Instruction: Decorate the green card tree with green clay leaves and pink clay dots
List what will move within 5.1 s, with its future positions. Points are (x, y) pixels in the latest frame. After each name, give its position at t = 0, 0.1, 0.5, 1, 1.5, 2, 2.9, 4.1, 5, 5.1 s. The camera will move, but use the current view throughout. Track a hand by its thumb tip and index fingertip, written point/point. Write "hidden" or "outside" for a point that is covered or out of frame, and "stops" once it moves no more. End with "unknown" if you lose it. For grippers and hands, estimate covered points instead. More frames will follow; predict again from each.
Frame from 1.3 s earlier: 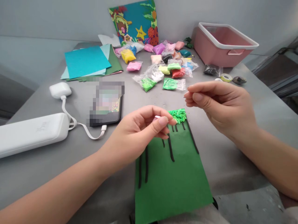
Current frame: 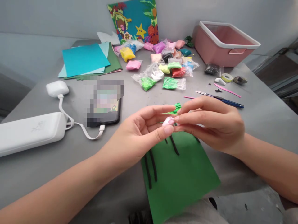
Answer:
pink clay lump: (169, 122) (167, 123) (170, 125) (172, 129) (169, 122) (169, 125) (168, 119) (155, 120) (151, 131) (151, 131)
left hand: (177, 126)/(176, 110) (177, 131)/(175, 110) (178, 130)/(173, 108) (182, 144)/(176, 118) (176, 124)/(171, 119) (176, 135)/(167, 121) (174, 120)/(172, 112) (163, 119)/(169, 108) (178, 130)/(176, 114) (178, 129)/(176, 114)
right hand: (180, 128)/(175, 127) (181, 127)/(174, 126) (180, 133)/(175, 123) (180, 128)/(178, 131) (183, 126)/(175, 119) (177, 133)/(173, 128) (192, 103)/(186, 102) (184, 113)/(183, 111) (178, 131)/(171, 135) (177, 134)/(170, 135)

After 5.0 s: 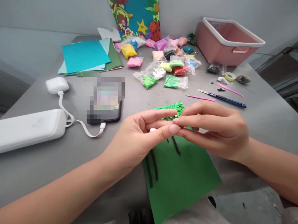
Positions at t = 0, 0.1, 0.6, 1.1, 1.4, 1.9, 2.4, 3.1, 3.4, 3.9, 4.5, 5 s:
pink clay lump: (153, 130) (153, 129) (147, 123) (146, 123) (147, 123) (147, 123) (150, 125) (153, 131) (152, 130) (147, 112) hidden hidden
pink flat-ended sculpting tool: (201, 98) (201, 98) (201, 98) (200, 102) (198, 96) (238, 101) (223, 120) (217, 120) (215, 122) (223, 111) (198, 122) (198, 122)
tiny pink clay dot: hidden hidden hidden hidden hidden hidden (172, 123) (172, 122) (172, 122) (179, 120) (172, 125) (172, 125)
left hand: (181, 129)/(179, 113) (181, 128)/(179, 113) (171, 119)/(170, 109) (173, 116)/(171, 109) (172, 115)/(170, 113) (173, 115)/(170, 112) (178, 119)/(172, 117) (170, 110)/(173, 117) (169, 109)/(173, 116) (160, 110)/(161, 98) (157, 127)/(169, 122) (165, 134)/(176, 125)
right hand: (181, 131)/(174, 135) (180, 133)/(173, 134) (208, 100)/(203, 100) (206, 106)/(203, 105) (205, 100)/(200, 98) (216, 105)/(194, 104) (193, 126)/(195, 126) (187, 127)/(190, 127) (186, 126)/(185, 131) (192, 120)/(200, 118) (183, 126)/(190, 128) (182, 128)/(188, 129)

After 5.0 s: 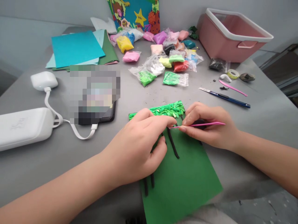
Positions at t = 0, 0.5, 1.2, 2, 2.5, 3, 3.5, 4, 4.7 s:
pink clay lump: hidden hidden hidden hidden (171, 131) (176, 130) (164, 133) (157, 123) (149, 131)
pink flat-ended sculpting tool: (199, 125) (199, 125) (205, 122) (229, 145) (263, 109) (242, 108) (233, 127) (235, 121) (221, 126)
left hand: (162, 137)/(174, 127) (163, 136)/(173, 126) (156, 125)/(172, 119) (200, 155)/(181, 128) (189, 120)/(188, 112) (185, 139)/(186, 120) (188, 150)/(179, 133) (164, 113)/(171, 119) (158, 124)/(167, 120)
right hand: (182, 130)/(188, 131) (180, 129)/(187, 131) (185, 125)/(191, 126) (191, 151)/(194, 165) (203, 118)/(217, 115) (194, 136)/(209, 117) (190, 139)/(201, 131) (192, 134)/(205, 129) (191, 128)/(190, 123)

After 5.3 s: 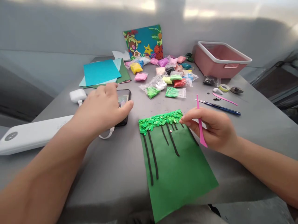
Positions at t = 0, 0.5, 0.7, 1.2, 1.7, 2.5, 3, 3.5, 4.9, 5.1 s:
pink clay lump: hidden hidden hidden hidden hidden (151, 135) (151, 135) (145, 127) hidden hidden
pink flat-ended sculpting tool: (200, 123) (199, 122) (201, 125) (207, 122) (205, 121) (196, 136) (198, 129) (199, 130) (188, 140) (189, 139)
tiny pink clay dot: hidden hidden hidden hidden hidden hidden (170, 128) (165, 139) stops
left hand: (133, 100)/(118, 88) (137, 106)/(120, 98) (137, 102)/(119, 92) (146, 99)/(140, 95) (156, 114)/(160, 116) (181, 133)/(177, 125) (179, 132)/(177, 125) (154, 109)/(155, 108) (159, 132)/(164, 136) (158, 134)/(164, 138)
right hand: (188, 124)/(183, 123) (190, 123)/(182, 121) (183, 130)/(184, 129) (188, 120)/(188, 120) (185, 124)/(186, 124) (176, 137)/(171, 134) (180, 144)/(176, 126) (184, 131)/(183, 128) (181, 141)/(173, 147) (181, 140)/(173, 147)

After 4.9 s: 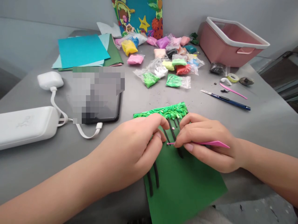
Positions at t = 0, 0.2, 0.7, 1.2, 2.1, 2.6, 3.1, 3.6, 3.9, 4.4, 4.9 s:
pink clay lump: hidden hidden hidden hidden hidden (182, 144) (175, 139) (176, 143) (165, 125) (150, 116) (147, 127)
pink flat-ended sculpting tool: (199, 143) (199, 142) (198, 142) (218, 129) (223, 144) (230, 149) (228, 143) (237, 146) (240, 128) (232, 132) (230, 134)
left hand: (161, 132)/(167, 136) (160, 134)/(167, 139) (161, 135)/(168, 140) (154, 129)/(167, 125) (182, 134)/(175, 112) (186, 144)/(183, 122) (183, 131)/(184, 125) (186, 134)/(186, 127) (172, 116)/(169, 112) (161, 96)/(157, 112) (162, 112)/(167, 112)
right hand: (189, 144)/(179, 152) (189, 143)/(180, 152) (188, 143)/(179, 152) (204, 125)/(192, 137) (184, 135)/(179, 134) (183, 146)/(184, 143) (190, 132)/(184, 132) (187, 139)/(183, 137) (194, 129)/(202, 128) (188, 131)/(192, 129) (184, 136)/(191, 134)

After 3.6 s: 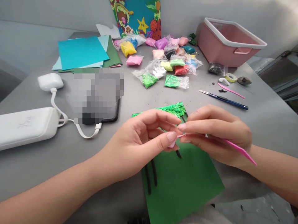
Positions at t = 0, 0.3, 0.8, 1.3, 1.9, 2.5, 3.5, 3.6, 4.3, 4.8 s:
pink clay lump: (172, 142) (162, 124) (147, 116) (145, 126) (150, 137) (148, 135) hidden hidden hidden hidden
pink flat-ended sculpting tool: (230, 144) (234, 126) (226, 131) (224, 133) (232, 154) (229, 134) (223, 143) (224, 142) (203, 126) (203, 126)
tiny pink clay dot: hidden hidden hidden (189, 127) hidden hidden (179, 136) (179, 135) (172, 127) (172, 127)
left hand: (182, 133)/(182, 127) (169, 116)/(166, 112) (157, 96)/(154, 112) (159, 112)/(164, 112) (186, 141)/(183, 127) (185, 133)/(180, 124) (173, 115)/(181, 125) (172, 115)/(179, 124) (162, 132)/(172, 120) (163, 133)/(176, 122)
right hand: (184, 138)/(179, 136) (190, 128)/(198, 128) (184, 130)/(188, 128) (181, 135)/(188, 134) (181, 144)/(178, 141) unknown

